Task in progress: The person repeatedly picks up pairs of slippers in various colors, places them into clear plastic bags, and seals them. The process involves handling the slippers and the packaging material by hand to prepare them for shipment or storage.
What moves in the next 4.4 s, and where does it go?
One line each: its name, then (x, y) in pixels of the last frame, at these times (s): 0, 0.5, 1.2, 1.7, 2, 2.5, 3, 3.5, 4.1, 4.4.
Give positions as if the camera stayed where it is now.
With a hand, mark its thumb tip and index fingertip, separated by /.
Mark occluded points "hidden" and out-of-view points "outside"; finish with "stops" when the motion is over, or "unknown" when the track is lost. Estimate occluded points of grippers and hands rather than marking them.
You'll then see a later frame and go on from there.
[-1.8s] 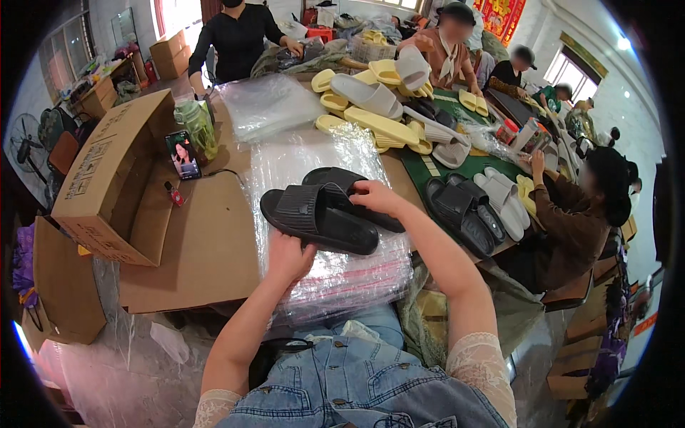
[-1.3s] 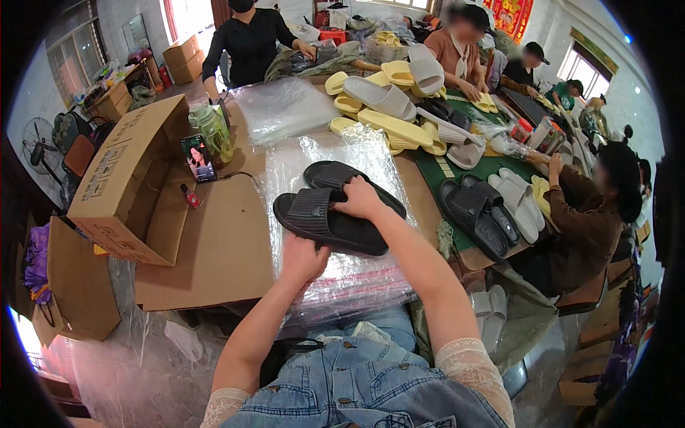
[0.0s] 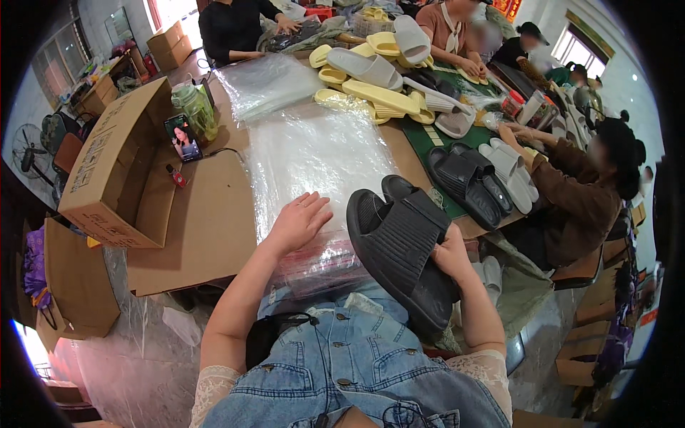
pair of black slippers: (405, 246) (417, 248) (376, 259) (348, 227) (342, 215) (335, 167) (330, 178) stops
clear plastic bag: (319, 184) (319, 183) (330, 182) (323, 190) (325, 192) (325, 179) (327, 187) (333, 187) (329, 180) (330, 175)
left hand: (328, 217)/(326, 201) (318, 210)/(320, 204) (347, 225)/(351, 220) (354, 235)/(359, 228) (355, 236)/(360, 233) (328, 233)/(332, 227) (290, 261)/(294, 236) (278, 261)/(296, 244) (285, 234)/(288, 236) (291, 213)/(291, 226)
right hand: (417, 235)/(418, 217) (430, 239)/(428, 224) (369, 249)/(389, 250) (354, 226)/(372, 228) (347, 206)/(363, 212) (332, 151)/(348, 156) (397, 252)/(393, 235) (405, 246)/(398, 234) (416, 201)/(414, 208) (408, 192)/(410, 199)

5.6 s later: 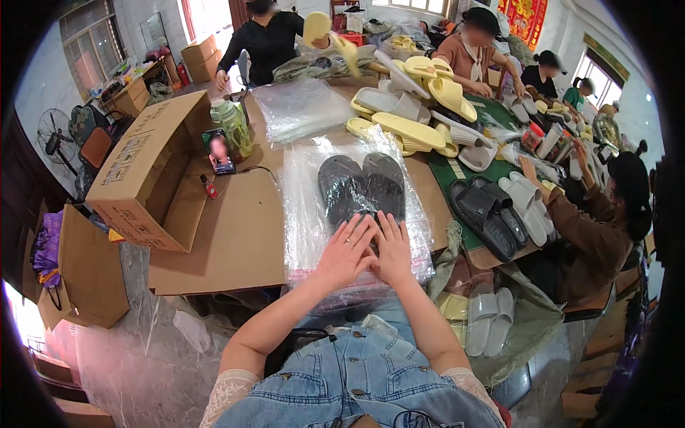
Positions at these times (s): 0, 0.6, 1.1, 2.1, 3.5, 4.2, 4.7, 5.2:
pair of black slippers: (363, 195) (363, 195) (363, 195) (362, 198) (467, 325) (492, 311) stops
clear plastic bag: (358, 195) (357, 198) (357, 198) (357, 196) (466, 327) (491, 311) stops
pair of yellow slippers: hidden hidden hidden (558, 202) (558, 202) (558, 202) (516, 204) (520, 193)
left hand: (373, 259)/(371, 225) (352, 252)/(343, 222) (354, 254)/(342, 223) (353, 254)/(329, 218) (351, 269)/(330, 229) unknown
right hand: (362, 247)/(371, 218) (361, 247)/(372, 218) (357, 220)/(378, 205) (359, 186)/(367, 190) (479, 326)/(479, 333) (496, 314)/(500, 315) (515, 214)/(526, 213) (525, 196)/(528, 193)

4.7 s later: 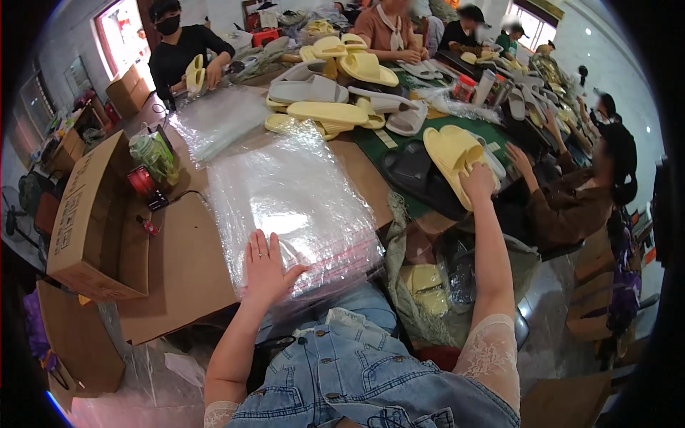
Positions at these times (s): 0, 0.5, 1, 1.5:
pair of yellow slippers: (458, 160) (462, 149) (315, 193) (308, 205)
right hand: (463, 171)/(474, 167) (470, 150)/(472, 146) (342, 173)/(349, 167) (313, 190)/(330, 193)

